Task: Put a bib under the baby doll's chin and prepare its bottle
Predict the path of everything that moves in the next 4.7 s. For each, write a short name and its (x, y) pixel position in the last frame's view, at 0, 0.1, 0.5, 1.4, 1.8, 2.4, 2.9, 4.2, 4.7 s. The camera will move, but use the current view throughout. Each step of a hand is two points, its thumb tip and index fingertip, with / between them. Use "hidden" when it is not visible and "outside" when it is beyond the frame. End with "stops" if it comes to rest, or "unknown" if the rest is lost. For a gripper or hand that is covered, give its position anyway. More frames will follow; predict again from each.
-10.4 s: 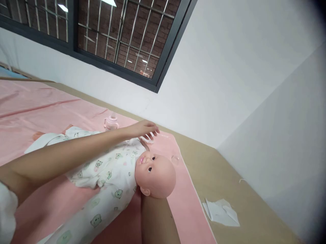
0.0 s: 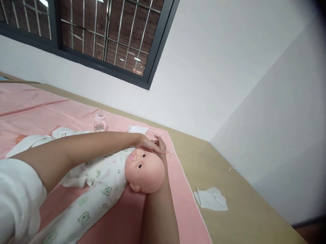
baby doll in white printed pajamas: hidden (104, 174) (107, 172) (98, 163) stops
folded white tissue: (139, 129) (139, 129) (139, 129) (139, 129) (140, 133) (157, 138) (114, 146) (80, 187) (115, 155)
clear plastic bottle cap: (169, 152) (161, 145) (163, 148) (163, 151) stops
left hand: (169, 151)/(161, 157) (169, 155)/(160, 160) (164, 157)/(157, 159) (78, 151)/(71, 164) (80, 162)/(73, 173) (82, 168)/(77, 178) (65, 159)/(79, 151) (76, 172)/(79, 178) (129, 148)/(125, 148)

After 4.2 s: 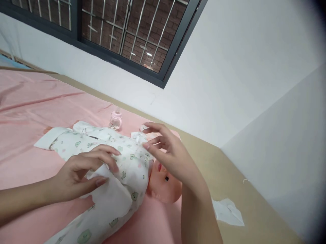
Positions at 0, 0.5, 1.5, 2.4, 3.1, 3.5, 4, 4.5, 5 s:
folded white tissue: (112, 192) (140, 159) (154, 159) (150, 161) (152, 166) (154, 168) (153, 159) (155, 159) (150, 159)
left hand: (107, 176)/(110, 182) (155, 154)/(149, 153) (157, 158)/(162, 161) (150, 158)/(159, 165) (152, 164)/(161, 172) (154, 166)/(162, 176) (146, 151)/(163, 161) (145, 154)/(164, 163) (144, 152)/(159, 161)
right hand: (146, 143)/(143, 125) (173, 133)/(171, 130) (161, 149)/(159, 149) stops

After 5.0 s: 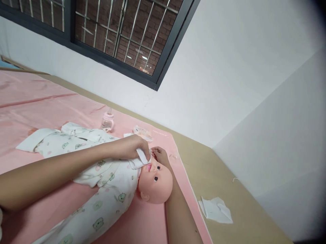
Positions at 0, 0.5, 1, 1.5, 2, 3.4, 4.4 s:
folded white tissue: (140, 159) (138, 161) (138, 164) (140, 168) (142, 167) (148, 148) (159, 144)
left hand: (134, 152)/(149, 161) (133, 153)/(144, 164) (132, 157)/(145, 169) (132, 161)/(145, 175) (135, 159)/(150, 173) (142, 149)/(156, 144) (122, 103)/(120, 101)
right hand: (153, 150)/(152, 149) (153, 150)/(152, 149) (153, 150)/(151, 149) (154, 150)/(152, 149) (152, 152)/(150, 151) (157, 144)/(156, 143) (165, 143)/(161, 136)

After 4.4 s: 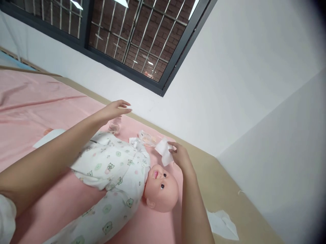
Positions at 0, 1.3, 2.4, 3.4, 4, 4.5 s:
baby bottle with pink handles: (115, 126) (115, 124) (115, 123) (139, 128) (145, 137) (144, 137)
folded white tissue: (165, 151) (149, 137) (149, 137) (149, 137) hidden hidden
clear plastic bottle cap: (179, 165) (179, 165) (178, 163) (169, 132) (141, 122) (137, 118)
left hand: (132, 110)/(130, 107) (115, 127)/(118, 120) (116, 126)/(116, 118) (136, 134)/(143, 125) (144, 146)/(153, 130) (142, 145)/(155, 130)
right hand: (171, 150)/(167, 142) (178, 154)/(176, 151) (176, 163)/(184, 162) (171, 134)/(175, 133) (153, 134)/(160, 121) (156, 132)/(158, 122)

